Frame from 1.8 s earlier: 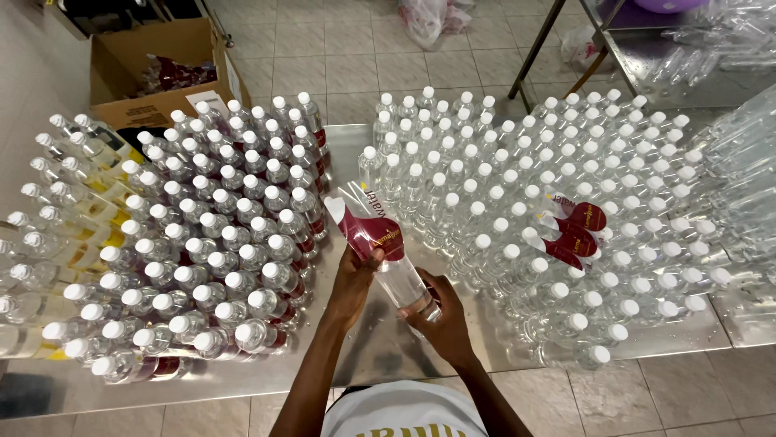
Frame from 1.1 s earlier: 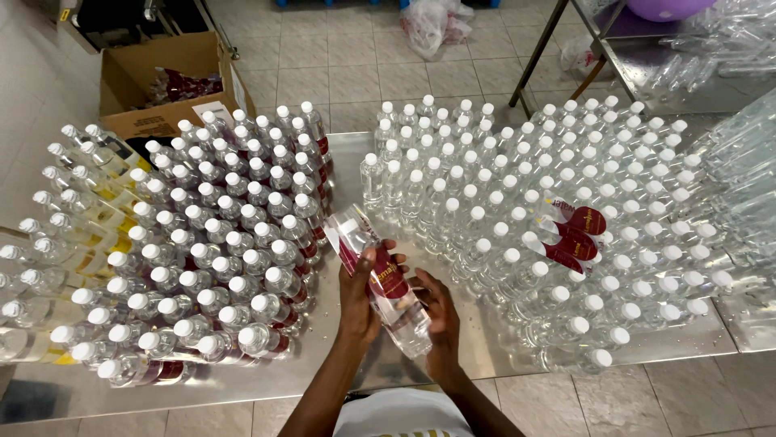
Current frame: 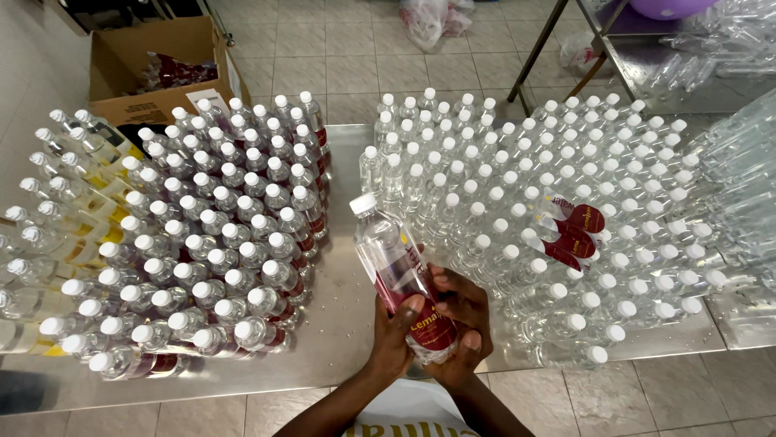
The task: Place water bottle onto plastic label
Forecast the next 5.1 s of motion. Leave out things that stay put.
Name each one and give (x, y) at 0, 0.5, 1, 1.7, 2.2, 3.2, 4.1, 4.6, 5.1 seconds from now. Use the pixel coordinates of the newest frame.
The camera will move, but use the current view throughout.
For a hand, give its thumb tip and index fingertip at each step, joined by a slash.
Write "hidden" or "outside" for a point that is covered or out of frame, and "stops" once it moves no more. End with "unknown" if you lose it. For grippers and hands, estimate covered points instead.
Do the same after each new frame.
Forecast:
clear water bottle with white cap: (403, 277) (405, 288) (396, 295) (348, 243) (332, 146) (325, 138) stops
maroon plastic sleeve label: (407, 289) (408, 304) (398, 307) (345, 255) (330, 155) (328, 149) stops
maroon plastic sleeve label: (578, 216) (578, 216) (578, 216) (578, 216) (578, 216) (578, 216) (567, 226) (471, 248) (392, 258)
left hand: (417, 303)/(417, 255) (412, 304)/(424, 272) (401, 300)/(416, 284) (362, 268)/(335, 239) (348, 328)/(348, 311) (367, 270)/(371, 255) (537, 210)/(549, 207) (445, 225)/(460, 219) (393, 259)/(384, 244)
right hand: (476, 337)/(438, 307) (420, 209)/(396, 183) (379, 211)/(361, 220) (337, 223)/(335, 208) (329, 130)/(325, 120) (375, 222)/(387, 211) (515, 281)/(521, 268) (479, 262)/(486, 237) (459, 264)/(474, 251)

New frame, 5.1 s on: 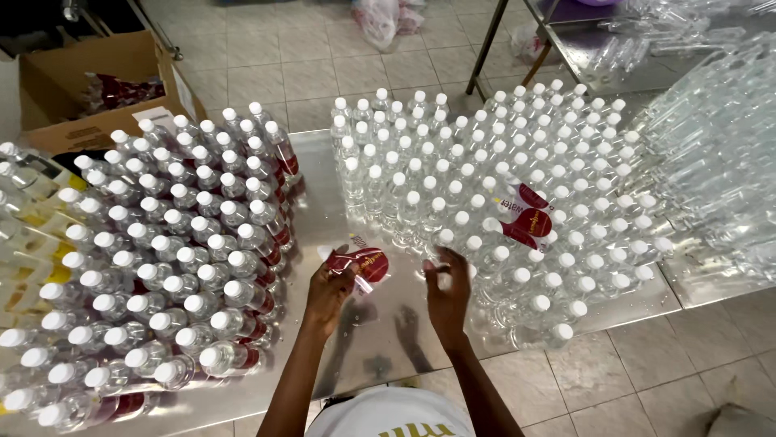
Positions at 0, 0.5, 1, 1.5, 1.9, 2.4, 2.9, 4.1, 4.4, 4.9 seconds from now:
clear water bottle with white cap: hidden (455, 281) (363, 307) (363, 303) (363, 296) (358, 310) (369, 277) (318, 268) (302, 230) (284, 175)
maroon plastic sleeve label: (356, 265) (321, 245) (308, 241) (330, 245) (333, 242) (337, 264) (367, 269) (319, 267) (306, 241) (287, 188)
left hand: (358, 265)/(349, 252) (324, 255)/(326, 251) (307, 253)/(306, 257) (332, 273)/(329, 249) (346, 276)/(337, 246) (340, 258)/(334, 240) (374, 266)/(371, 247) (342, 271)/(315, 253) (326, 242)/(287, 223) (347, 283)/(320, 259)
right hand: (423, 263)/(436, 248) (429, 284)/(469, 276) (349, 338)/(371, 288) (350, 333)/(372, 280) (353, 319)/(380, 266) (378, 317)/(381, 268) (478, 294)/(435, 269) (338, 240)/(329, 215) (285, 214)/(294, 207) (269, 156)/(276, 147)

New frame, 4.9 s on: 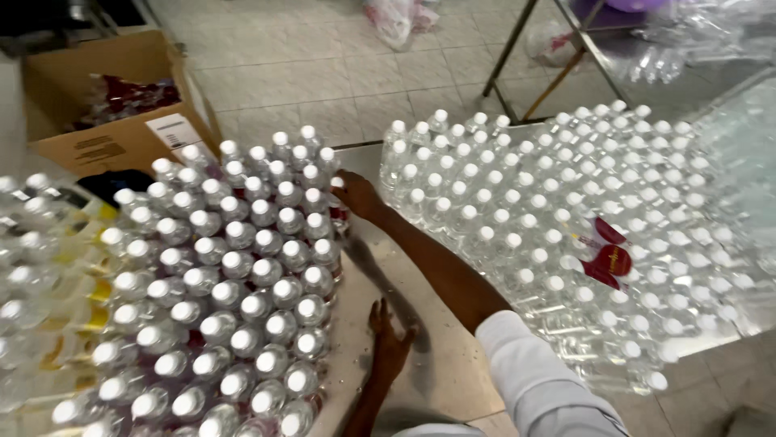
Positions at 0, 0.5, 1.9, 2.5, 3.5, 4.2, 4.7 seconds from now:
clear water bottle with white cap: hidden hidden hidden hidden (448, 340) (461, 363) (467, 371)
maroon plastic sleeve label: (604, 261) (604, 261) (427, 312) (349, 334) (384, 293) (378, 287) (377, 284)
left hand: (418, 326)/(382, 296) (439, 329)/(442, 308) (445, 313)/(437, 316) (358, 343)/(349, 335) (389, 298)/(393, 294) (392, 305)/(397, 287) (395, 300)/(395, 284)
right hand: (327, 188)/(330, 175) (410, 224)/(408, 205) (502, 312)/(523, 298) (394, 205)/(415, 192) (433, 359)/(457, 318) (468, 399)/(470, 350) (477, 410)/(470, 359)

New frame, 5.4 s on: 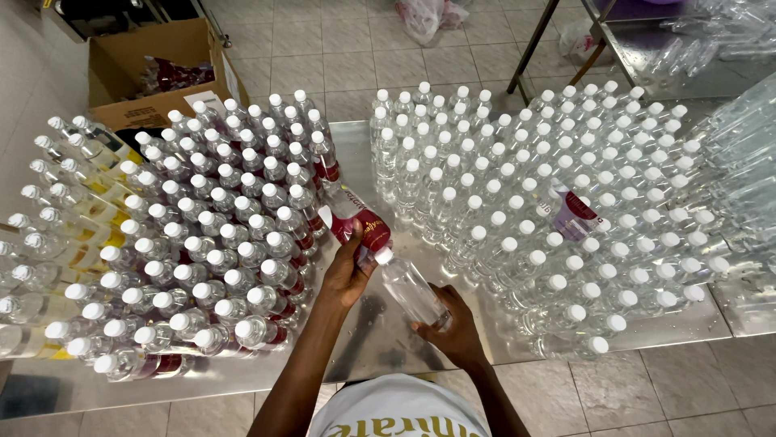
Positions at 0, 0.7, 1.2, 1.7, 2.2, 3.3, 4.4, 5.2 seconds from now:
clear water bottle with white cap: (412, 290) (418, 286) (404, 284) (416, 279) (415, 271) (332, 192) (328, 180) (328, 180)
maroon plastic sleeve label: (355, 222) (376, 233) (381, 251) (412, 271) (418, 276) (332, 202) (333, 187) (333, 187)
maroon plastic sleeve label: (574, 215) (574, 215) (574, 215) (574, 215) (574, 215) (574, 215) hidden (386, 261)
left hand: (356, 226)/(372, 221) (408, 269)/(400, 242) (385, 256)/(386, 231) (428, 277)/(416, 250) (432, 285)/(420, 257) (360, 285)/(330, 254) (443, 296)/(441, 274) (393, 270)/(388, 255)
right hand: (415, 325)/(424, 284) (414, 316)/(434, 275) (416, 319)/(432, 268) (485, 317)/(465, 284) (479, 311)/(457, 286) (323, 185)/(326, 172) (562, 216)/(558, 206) (448, 256)/(495, 241)

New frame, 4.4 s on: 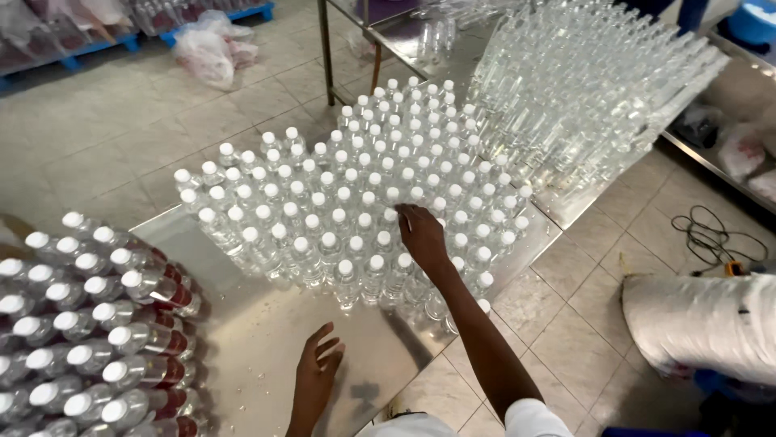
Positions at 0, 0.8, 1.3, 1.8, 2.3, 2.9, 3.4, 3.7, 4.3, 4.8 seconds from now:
clear water bottle with white cap: (347, 286) (347, 286) (333, 299) (319, 337) (326, 385) (344, 372) (305, 362) (302, 365) (326, 390) (321, 394)
maroon plastic sleeve label: hidden (272, 345) (241, 363) (217, 342) (243, 323) (267, 300) (235, 319) (227, 324) (249, 314) (250, 326)
left hand: (340, 349)/(330, 327) (276, 359)/(266, 344) (247, 376)/(246, 359) (220, 340)/(226, 340) (240, 324)/(248, 315) (297, 323)/(284, 299) (273, 339)/(266, 320) (265, 347)/(258, 334) (268, 359)/(270, 350) (285, 381)/(280, 369)
right hand: (402, 219)/(395, 212) (328, 305)/(363, 267) (324, 305)/(345, 281) (314, 328)/(323, 296) (312, 379)/(306, 340) (326, 375)/(322, 314) (316, 400)/(321, 310) (310, 398)/(316, 321) (332, 381)/(306, 356) (322, 405)/(308, 339)

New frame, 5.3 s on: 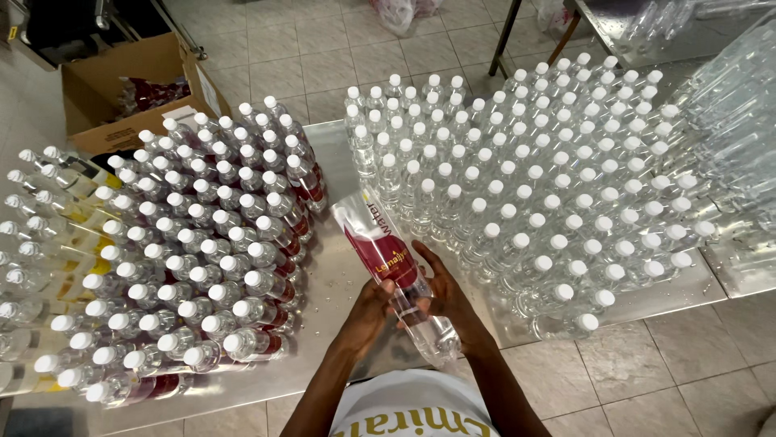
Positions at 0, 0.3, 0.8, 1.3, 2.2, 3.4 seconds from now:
clear water bottle with white cap: (418, 310) (402, 305) (406, 297) (406, 253) (372, 248) (310, 202)
maroon plastic sleeve label: (377, 240) (362, 235) (361, 238) (406, 253) (375, 256) (313, 213)
left hand: (390, 279)/(410, 281) (370, 249)/(383, 245) (384, 258)/(393, 236) (424, 285)/(420, 255) (408, 283)/(389, 252) (370, 308)/(360, 284)
right hand: (415, 302)/(411, 243) (399, 280)/(387, 249) (505, 333)/(472, 283) (507, 301)/(466, 265) (440, 246)/(412, 204) (311, 216)/(313, 184)

